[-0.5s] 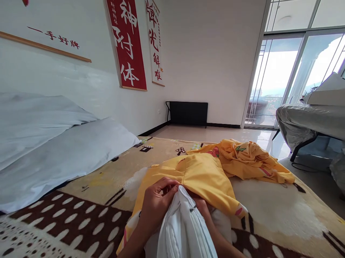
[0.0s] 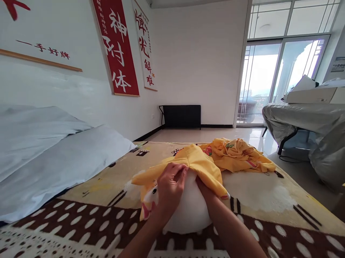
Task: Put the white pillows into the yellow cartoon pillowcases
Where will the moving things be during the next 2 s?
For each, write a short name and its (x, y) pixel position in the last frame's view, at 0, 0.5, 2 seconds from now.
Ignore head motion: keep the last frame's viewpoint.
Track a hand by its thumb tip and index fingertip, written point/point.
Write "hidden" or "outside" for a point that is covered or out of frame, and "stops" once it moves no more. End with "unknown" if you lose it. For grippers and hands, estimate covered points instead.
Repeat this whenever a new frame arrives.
white pillow: (188, 205) (195, 203) (202, 184)
yellow cartoon pillowcase: (189, 161) (189, 160) (149, 141)
left hand: (186, 169)/(188, 170) (188, 173)/(190, 169) (200, 106)/(204, 103)

